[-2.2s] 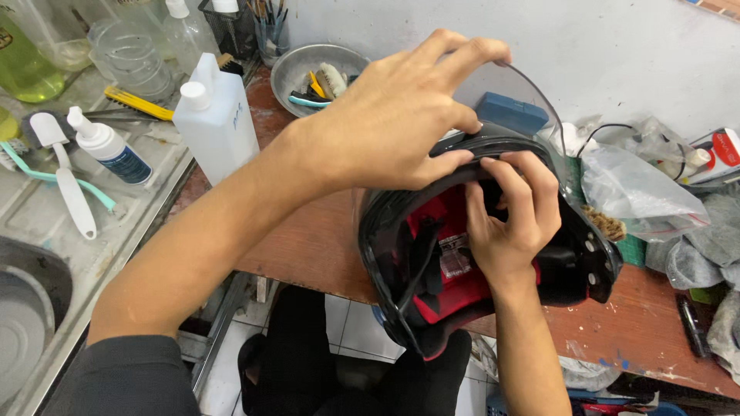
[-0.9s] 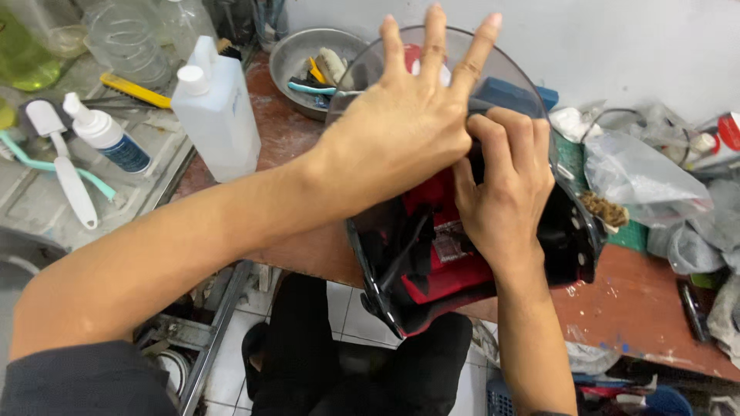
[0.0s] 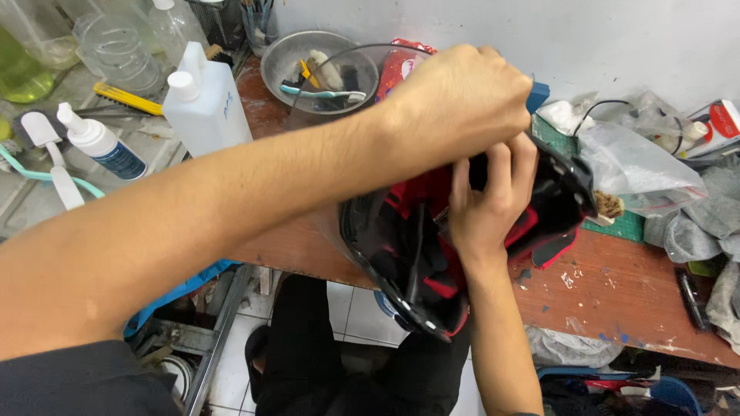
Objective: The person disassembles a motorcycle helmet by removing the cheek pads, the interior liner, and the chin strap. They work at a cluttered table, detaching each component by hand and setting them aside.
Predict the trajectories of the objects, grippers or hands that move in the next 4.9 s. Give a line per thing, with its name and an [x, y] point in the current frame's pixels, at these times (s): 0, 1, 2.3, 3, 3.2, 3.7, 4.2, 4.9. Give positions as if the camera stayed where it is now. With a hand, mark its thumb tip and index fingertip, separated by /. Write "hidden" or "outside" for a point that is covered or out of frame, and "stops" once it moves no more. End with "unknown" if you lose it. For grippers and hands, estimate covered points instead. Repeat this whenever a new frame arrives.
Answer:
black motorcycle helmet with clear visor: [457, 206] [448, 203] [484, 186] [463, 181] [467, 183] [469, 172] [462, 168] [453, 170]
grey and red helmet liner: [430, 202] [418, 201] [444, 189] [430, 188] [432, 188] [422, 179] [415, 175] [448, 162]
left hand: [487, 114]/[479, 131] [447, 102]/[440, 111] [442, 114]/[430, 111] [398, 113]/[398, 129] [377, 160]/[441, 80] [374, 146]/[427, 76] [371, 135]/[413, 69] [353, 142]/[422, 65]
right hand: [473, 152]/[484, 142] [461, 146]/[459, 144] [478, 137]/[478, 116] [461, 130]/[457, 145] [474, 131]/[469, 142] [424, 132]/[418, 133] [399, 133]/[399, 134] [472, 163]/[453, 181]

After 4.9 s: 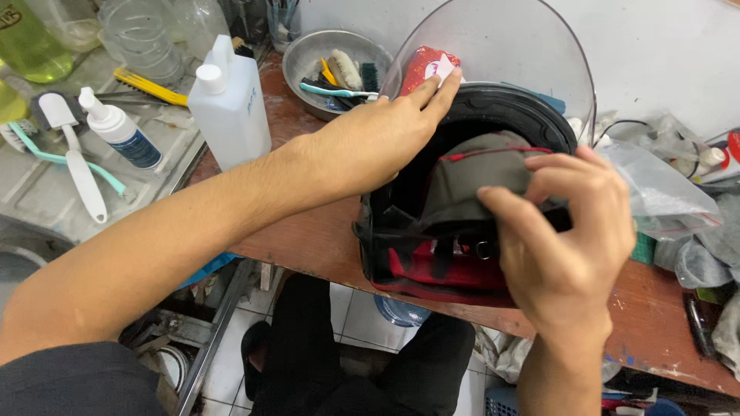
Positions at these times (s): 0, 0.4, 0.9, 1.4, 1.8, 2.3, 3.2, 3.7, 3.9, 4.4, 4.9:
black motorcycle helmet with clear visor: [480, 185] [485, 181] [509, 186] [507, 210] [498, 202] [505, 210] [501, 215] [496, 214] [491, 208] [474, 189] [411, 133]
grey and red helmet liner: [486, 179] [491, 163] [500, 171] [518, 212] [502, 197] [510, 206] [511, 216] [509, 209] [504, 199] [461, 177] [377, 129]
left hand: [379, 149]/[458, 77] [384, 142]/[464, 72] [404, 159]/[492, 90] [409, 177]/[511, 135] [376, 174]/[479, 123] [394, 177]/[491, 137] [394, 177]/[492, 144] [388, 173]/[490, 141] [390, 167]/[483, 131] [458, 269]/[488, 242] [455, 183]/[477, 185]
right hand: [510, 182]/[490, 199] [563, 135]/[525, 131] [430, 288]/[425, 265] [423, 302]/[422, 297] [429, 292]/[429, 275] [440, 294]/[441, 278] [444, 279]/[460, 301] [450, 291]/[454, 290] [459, 268]/[459, 258] [463, 272]/[461, 254] [522, 213]/[511, 198]

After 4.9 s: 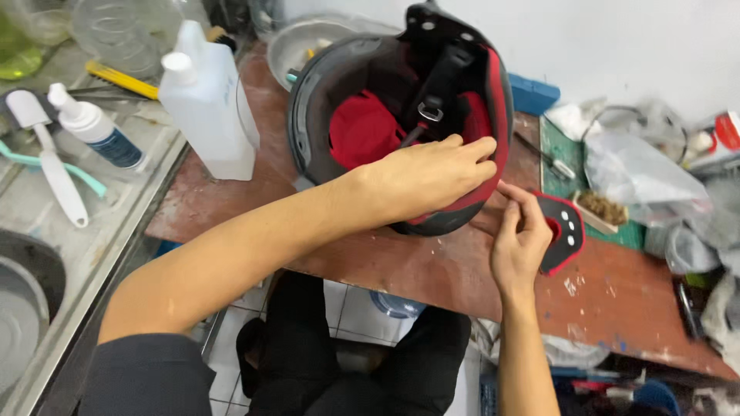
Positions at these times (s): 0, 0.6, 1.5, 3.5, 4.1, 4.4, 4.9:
black motorcycle helmet with clear visor: [405, 125] [419, 133] [422, 136] [427, 135] [441, 130] [433, 132] [461, 147]
grey and red helmet liner: [370, 121] [383, 113] [384, 112] outside [540, 69] stops
left hand: [451, 176]/[473, 177] [432, 177]/[470, 150] [496, 178]/[487, 172] outside [430, 132]/[408, 128] [357, 93]/[354, 50] [390, 75]/outside
right hand: [519, 205]/[507, 190] [513, 159]/[523, 114] [502, 177]/[526, 124] [496, 177]/[540, 126] [505, 176]/[540, 134] [507, 181]/[540, 144] [516, 218]/[545, 193]

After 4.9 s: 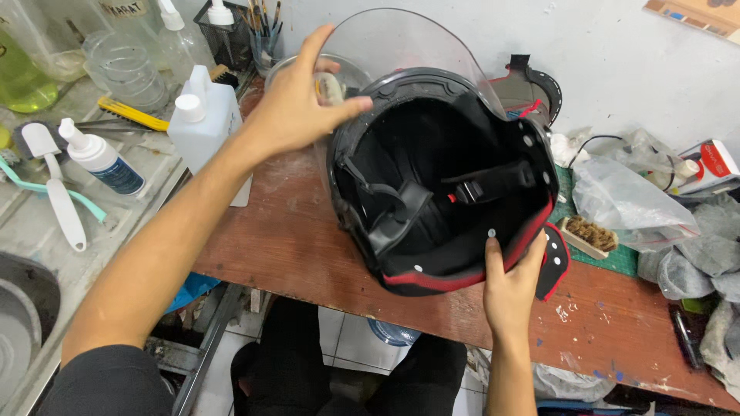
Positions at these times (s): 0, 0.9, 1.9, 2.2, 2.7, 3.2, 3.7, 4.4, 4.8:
black motorcycle helmet with clear visor: [439, 176] [430, 167] [407, 166] [413, 172] [422, 173] [420, 173] [431, 171] [423, 169] [439, 165]
left hand: [370, 111]/[333, 31] [389, 127]/[397, 83] [371, 123]/[380, 80] [382, 126]/[391, 89] [408, 133]/[403, 89] [389, 119]/[412, 88] [396, 117]/[418, 86] [384, 111]/[406, 79] [418, 114]/[427, 85]
right hand: [496, 243]/[523, 218] [429, 293]/[429, 293] [352, 290]/[356, 285] [360, 281]/[362, 281] [347, 256]/[356, 216] [402, 178]/[396, 169] [394, 144]/[399, 140] [343, 239]/[357, 206] [406, 249]/[422, 223]

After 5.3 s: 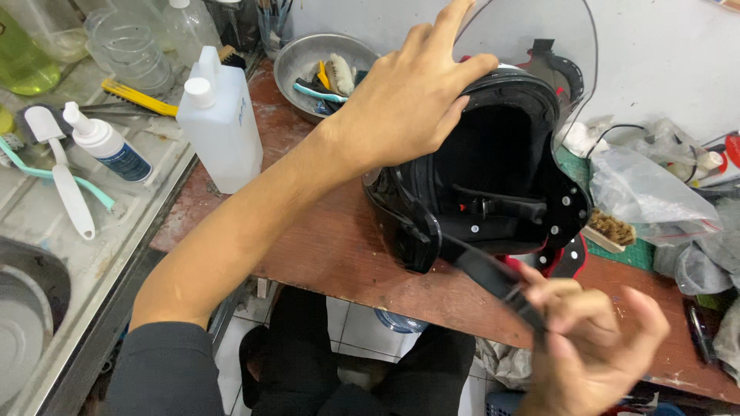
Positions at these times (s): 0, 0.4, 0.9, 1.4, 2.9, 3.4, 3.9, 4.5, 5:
black motorcycle helmet with clear visor: [476, 165] [478, 167] [479, 169] [493, 181] [483, 171] [664, 256] outside [718, 317] outside
left hand: [460, 106]/[481, 73] [455, 109]/[484, 71] [441, 93]/[518, 66] [517, 154]/[561, 50] [377, 118]/[404, 109] [486, 303]/[488, 182] outside/[691, 349] [714, 383]/[666, 286] [676, 376]/[676, 290]
right hand: [557, 342]/[633, 300] [494, 300]/[503, 269] [398, 263]/[409, 238] [402, 264]/[408, 252] [573, 272]/[594, 229] outside unknown

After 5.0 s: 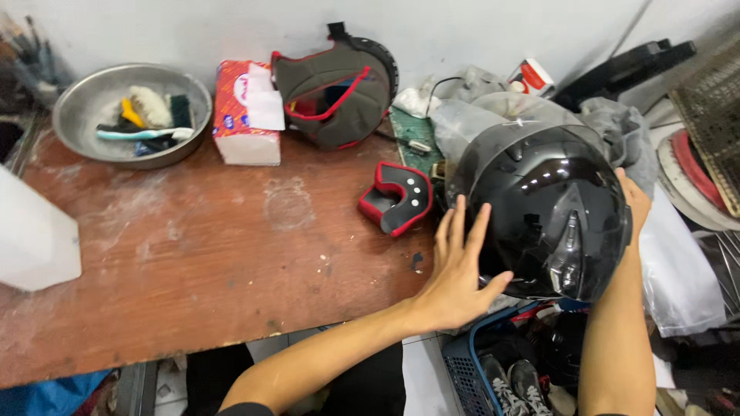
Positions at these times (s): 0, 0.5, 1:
grey cloth: [619, 136] [626, 140] [627, 100]
left hand: [509, 282]/[486, 211] [482, 284]/[469, 223] [482, 281]/[470, 226]
right hand: [607, 180]/[606, 175] [597, 166]/[641, 161] [641, 135]/[658, 126]

